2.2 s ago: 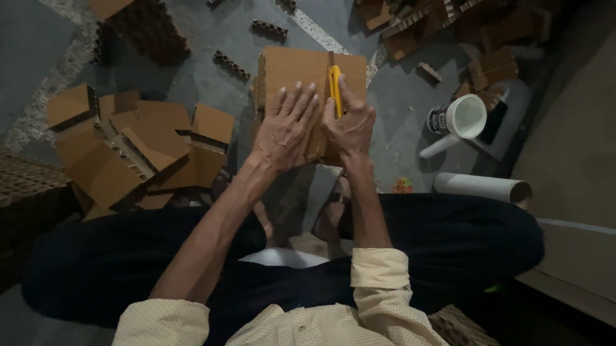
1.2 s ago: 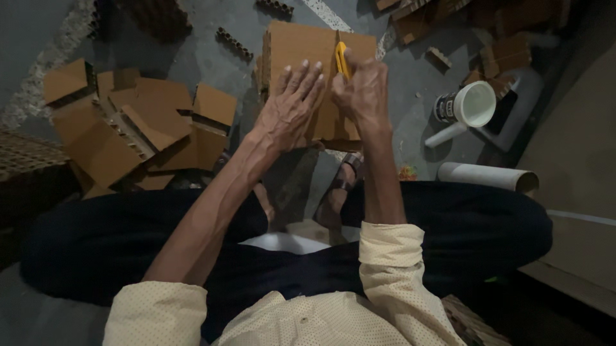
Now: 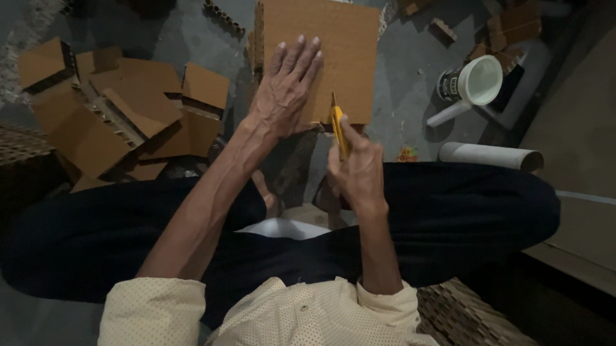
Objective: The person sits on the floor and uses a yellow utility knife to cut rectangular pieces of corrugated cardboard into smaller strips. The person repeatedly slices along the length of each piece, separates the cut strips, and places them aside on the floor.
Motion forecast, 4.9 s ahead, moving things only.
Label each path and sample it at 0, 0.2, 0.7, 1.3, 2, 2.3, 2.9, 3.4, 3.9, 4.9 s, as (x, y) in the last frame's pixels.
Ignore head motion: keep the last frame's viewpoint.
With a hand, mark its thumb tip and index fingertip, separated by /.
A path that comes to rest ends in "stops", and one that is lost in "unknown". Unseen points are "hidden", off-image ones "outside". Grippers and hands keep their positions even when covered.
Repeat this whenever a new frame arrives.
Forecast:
yellow utility knife: (340, 129) (339, 134) (332, 147) (331, 147) (390, 125) (410, 131) (373, 81) (381, 77) outside outside
rectangular honeycomb cardboard piece: (318, 94) (318, 92) (319, 92) (319, 88) (318, 106) (330, 128) (296, 104) (297, 103) (267, 6) (240, 24)
rectangular honeycomb cardboard piece: (321, 32) (322, 30) (326, 32) (331, 28) (324, 50) stops
left hand: (292, 94)/(319, 50) (291, 94)/(318, 50) (290, 99)/(321, 49) (305, 116)/(317, 51) (304, 84)/(316, 58) (313, 114)/(322, 99) (302, 113)/(285, 87) (302, 114)/(281, 95) outside outside
right hand: (338, 144)/(344, 115) (338, 152)/(343, 121) (326, 158)/(338, 130) (324, 160)/(339, 132) (368, 127)/(375, 127) (373, 91)/(377, 95) (343, 64)/(352, 69) (354, 72)/(362, 76) outside outside

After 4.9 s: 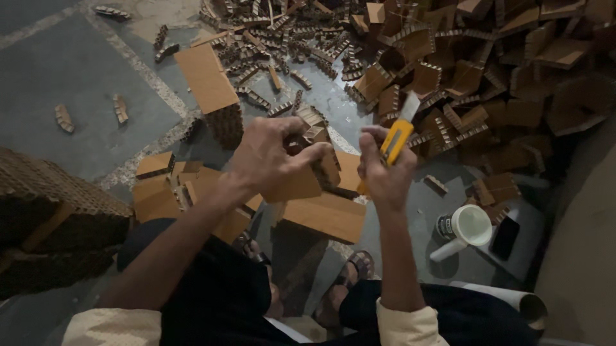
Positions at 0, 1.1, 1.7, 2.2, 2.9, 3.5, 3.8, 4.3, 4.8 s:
yellow utility knife: (394, 146) (424, 114) (385, 173) (409, 187) (412, 192) (416, 195) (416, 195) (379, 191) (374, 201)
rectangular honeycomb cardboard piece: (308, 168) (268, 159) (211, 186) (166, 207) stops
rectangular honeycomb cardboard piece: (346, 173) (346, 173) (331, 165) (346, 167) (340, 196) (339, 204) (341, 207) (326, 204) (329, 207)
left hand: (325, 148)/(310, 142) (263, 160)/(275, 129) (269, 159)/(254, 141) (322, 156)/(299, 129) (330, 191)/(322, 179) (335, 205)/(331, 192) (342, 215)/(327, 182) (345, 209)/(323, 200) (343, 219)/(339, 188)
right hand: (356, 140)/(355, 135) (403, 115)/(398, 116) (367, 174)/(380, 179) (383, 177)/(392, 177) (385, 198)/(395, 190) (385, 199)/(398, 192) (388, 203)/(399, 193) (353, 196)/(357, 183) (347, 191)/(354, 184)

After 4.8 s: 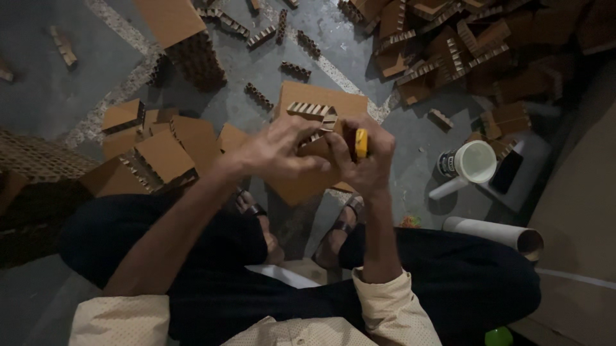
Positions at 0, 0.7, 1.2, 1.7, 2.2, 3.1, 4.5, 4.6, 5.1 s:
yellow utility knife: (361, 143) (423, 102) (381, 152) (360, 162) (382, 161) (369, 135) (376, 136) stops
rectangular honeycomb cardboard piece: (308, 154) (241, 101) (160, 88) stops
rectangular honeycomb cardboard piece: (311, 170) (311, 170) (311, 170) (311, 170) (311, 170) (327, 94) (334, 107) (334, 108) (338, 101)
rectangular honeycomb cardboard piece: (327, 100) (327, 100) (327, 100) (335, 95) (333, 90) (329, 85) (333, 93) stops
left hand: (327, 166)/(323, 130) (220, 123)/(238, 69) (168, 104)/(154, 67) (319, 115)/(311, 88) (312, 113)/(283, 72) (299, 119)/(282, 94) (324, 181)/(317, 116) (327, 167)/(316, 121) (314, 132)/(309, 117)
right hand: (330, 133)/(338, 125) (382, 87)/(400, 65) (352, 162)/(379, 146) (337, 175)/(366, 153) (366, 169)/(385, 155) (351, 137)/(367, 129) (356, 137)/(366, 135) stops

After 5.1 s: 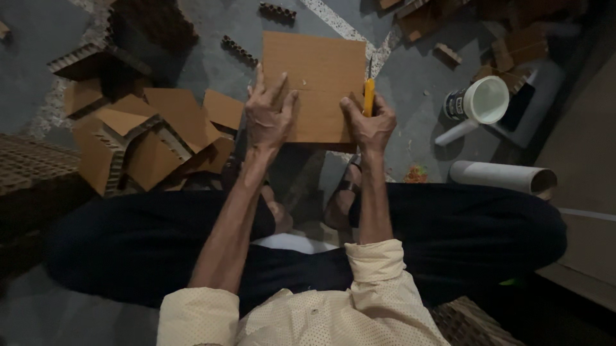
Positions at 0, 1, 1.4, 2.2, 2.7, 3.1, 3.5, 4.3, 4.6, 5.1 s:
yellow utility knife: (369, 96) (368, 95) (340, 73) (324, 65) (322, 67) (318, 148) (315, 175) (331, 88) (333, 83) (332, 82)
left hand: (295, 96)/(287, 78) (310, 151)/(293, 75) (307, 147)/(295, 76) (294, 123)/(297, 74) (289, 126)/(297, 77) (288, 113)/(293, 73) (290, 118)/(295, 77) (297, 147)/(311, 92) (298, 152)/(312, 92) (302, 152)/(313, 92)
right hand: (346, 100)/(360, 94) (349, 100)/(363, 92) (336, 87)/(358, 57) (330, 74)/(328, 50) (328, 81)/(323, 63) (320, 159)/(320, 133) (308, 185)/(318, 158) (330, 100)/(339, 69) (330, 95)/(340, 64) (330, 94)/(339, 63)

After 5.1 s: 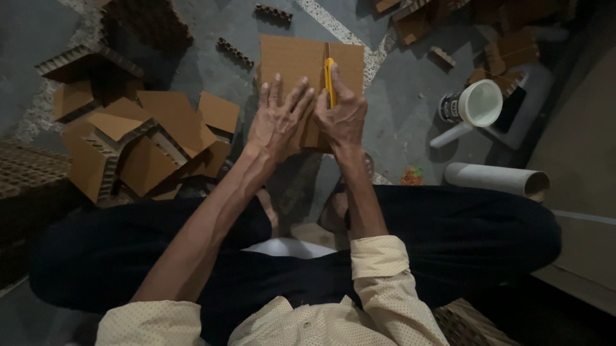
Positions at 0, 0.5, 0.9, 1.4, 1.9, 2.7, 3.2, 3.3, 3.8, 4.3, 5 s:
yellow utility knife: (330, 81) (330, 80) (330, 80) (329, 80) (328, 73) (330, 82) (327, 128) (327, 136) (329, 172) (330, 184) (331, 74)
rectangular honeycomb cardboard piece: (312, 65) (312, 65) (310, 65) (307, 64) (305, 62) (304, 65) (302, 74) (303, 77) (306, 81) (305, 75) (306, 63)
left hand: (301, 151)/(311, 91) (300, 152)/(310, 91) (298, 152)/(311, 91) (300, 154)/(310, 91) (293, 146)/(310, 90) (298, 143)/(310, 91) (298, 151)/(305, 94) (287, 142)/(307, 92) (287, 137)/(308, 89) (287, 138)/(305, 89) (307, 147)/(308, 91)
right hand: (328, 93)/(336, 63) (328, 91)/(336, 63) (329, 93)/(336, 61) (326, 93)/(334, 63) (328, 85)/(331, 54) (332, 94)/(331, 68) (325, 138)/(329, 111) (325, 145)/(328, 117) (327, 184)/(332, 153) (329, 201)/(331, 172) (332, 86)/(340, 59)

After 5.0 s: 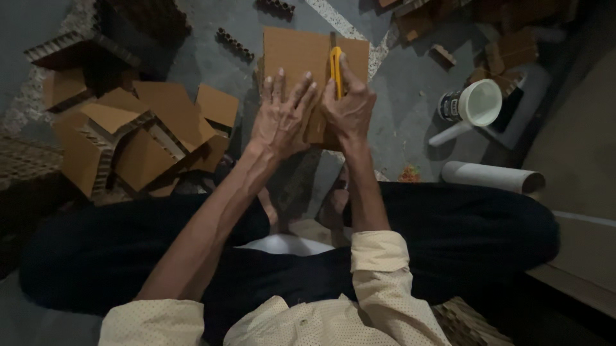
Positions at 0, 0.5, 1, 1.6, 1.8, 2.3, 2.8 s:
yellow utility knife: (337, 70) (335, 63) (331, 99) (326, 180) (326, 185) (370, 143) (373, 187)
rectangular honeycomb cardboard piece: (314, 115) (313, 113) (311, 120) (315, 120) (313, 118) (314, 114) (335, 147)
left hand: (308, 144)/(312, 86) (303, 147)/(312, 86) (299, 135)/(313, 84) (287, 123)/(315, 84) (290, 122)/(312, 81) (306, 145)/(304, 81) (336, 176)/(317, 113)
right hand: (337, 83)/(347, 55) (337, 76)/(342, 47) (335, 109)/(335, 88) (320, 185)/(331, 159) (320, 192)/(333, 169) (352, 137)/(366, 133) (385, 155)/(369, 153)

